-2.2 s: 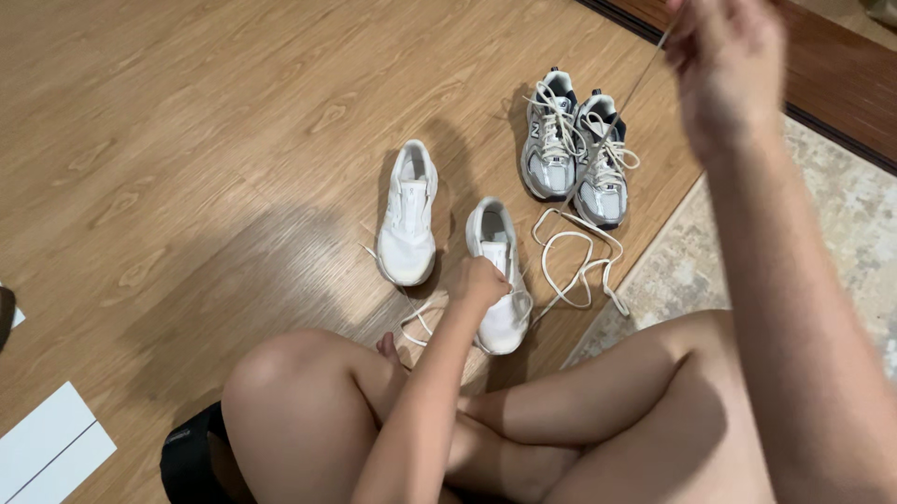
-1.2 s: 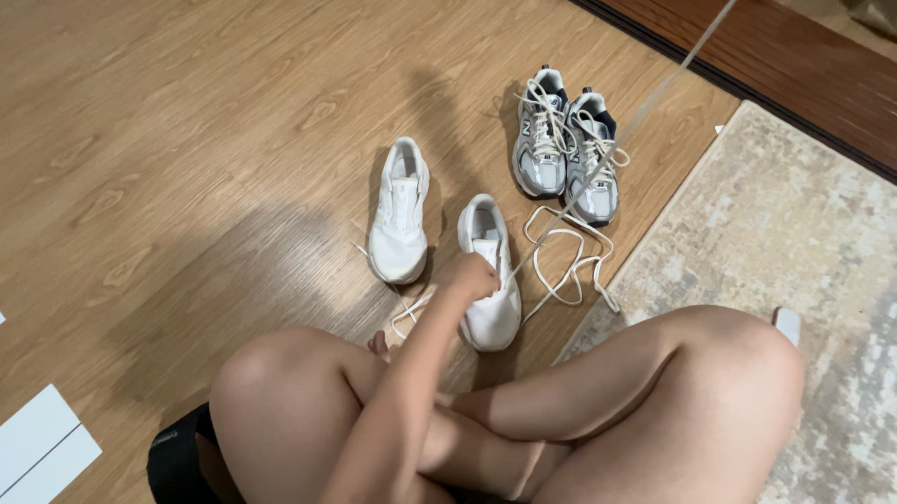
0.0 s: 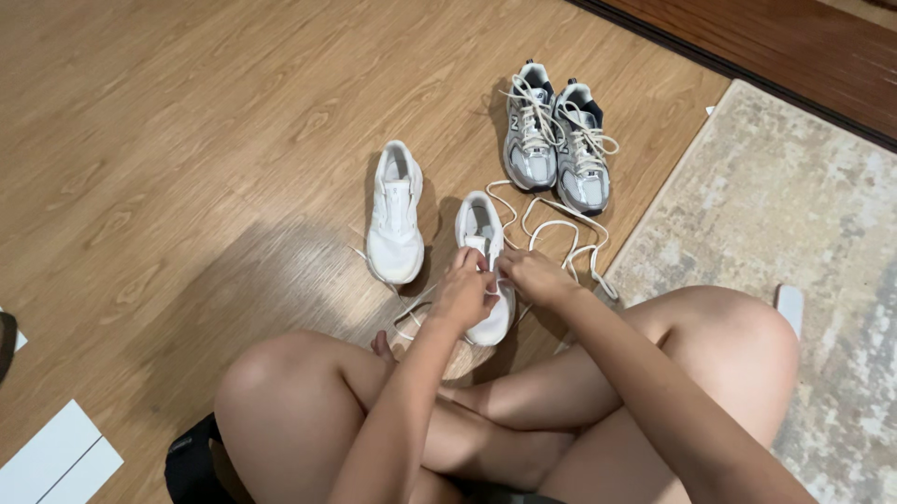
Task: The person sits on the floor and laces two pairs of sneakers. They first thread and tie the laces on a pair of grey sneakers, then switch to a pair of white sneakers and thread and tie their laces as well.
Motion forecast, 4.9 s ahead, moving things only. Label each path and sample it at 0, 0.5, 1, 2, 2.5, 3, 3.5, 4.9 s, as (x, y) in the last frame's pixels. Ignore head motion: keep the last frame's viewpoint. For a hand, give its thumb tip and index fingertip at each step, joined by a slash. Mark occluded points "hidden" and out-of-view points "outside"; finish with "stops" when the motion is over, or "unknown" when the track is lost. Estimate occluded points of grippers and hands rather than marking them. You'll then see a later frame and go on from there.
white shoelace: (498, 279) (499, 282) (505, 277) (505, 283) (506, 277) (504, 274) (504, 272) (509, 265)
left hand: (494, 303)/(491, 293) (488, 295)/(484, 289) (491, 294)/(490, 286) (494, 291)/(490, 282) (496, 286)/(488, 268) (495, 293)/(490, 284) (492, 291)/(488, 280) (503, 254)/(497, 226)
right hand: (508, 282)/(505, 272) (508, 282)/(503, 270) (522, 251)/(529, 268) (507, 270)/(515, 268) (514, 259)/(526, 255) (512, 275)/(516, 268) (506, 267)/(516, 261) (518, 245)/(521, 242)

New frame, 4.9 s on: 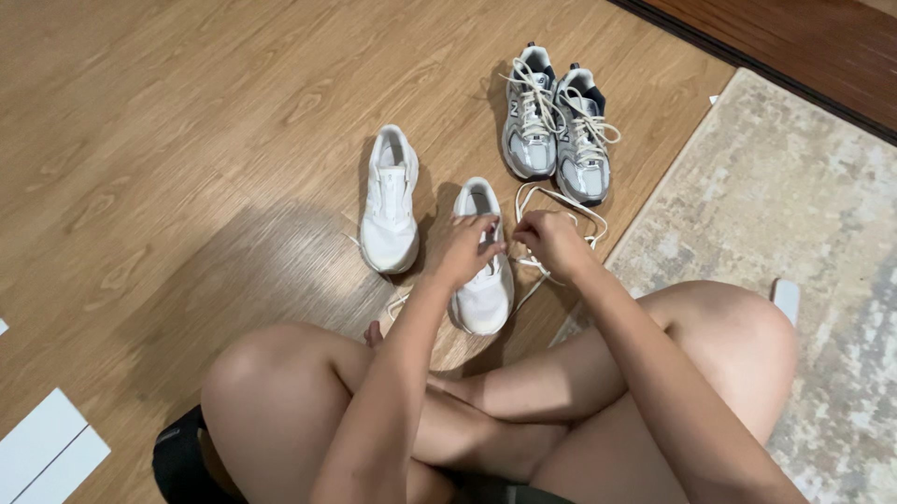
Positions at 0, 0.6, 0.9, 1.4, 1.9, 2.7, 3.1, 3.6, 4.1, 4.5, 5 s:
white shoelace: (509, 258) (505, 265) (504, 263) (502, 266) (500, 265) (501, 267) (492, 274) (492, 274) (495, 271) (489, 272) (489, 281)
left hand: (503, 247)/(497, 218) (453, 249)/(447, 221) (461, 266)/(452, 268) (452, 268)/(447, 270) (459, 262)/(455, 260) (458, 267)/(456, 265) (468, 282)/(475, 273) (471, 272)/(473, 270) (455, 276)/(468, 272) (463, 274)/(464, 276) (472, 294)/(468, 282)
right hand: (519, 237)/(521, 235) (519, 240)/(526, 230) (515, 257)/(517, 255) (543, 262)/(548, 276) (502, 253)/(504, 253) (509, 253)/(515, 242) (497, 282)/(495, 270) (499, 282)/(499, 271) (506, 270)/(504, 259) (497, 278)/(498, 270) (495, 293)/(502, 280)

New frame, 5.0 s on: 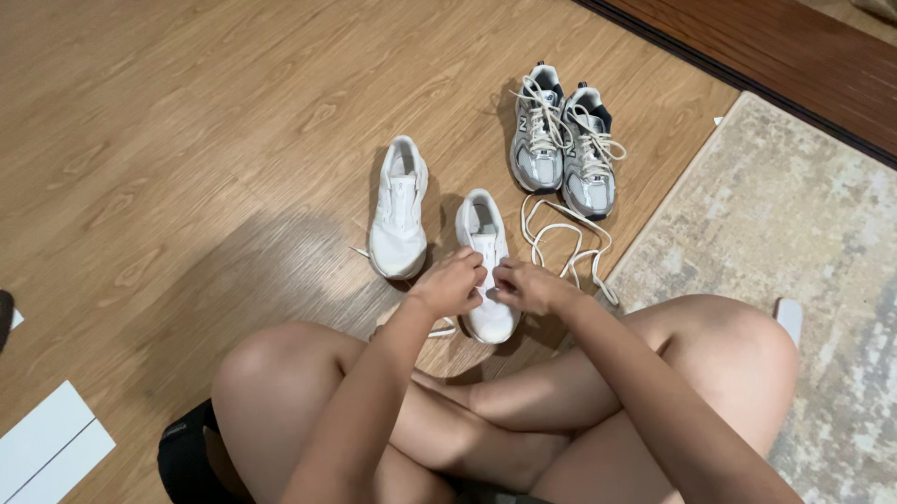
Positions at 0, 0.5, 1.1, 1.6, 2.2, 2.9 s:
left hand: (475, 299)/(471, 287) (474, 283)/(481, 273) (460, 285)/(472, 285) (474, 288)/(473, 287) (476, 289)/(463, 285) (460, 276)/(456, 269)
right hand: (498, 299)/(504, 287) (494, 296)/(500, 281) (498, 290)/(495, 281) (494, 285)/(499, 280) (489, 290)/(492, 286) (509, 274)/(509, 259)

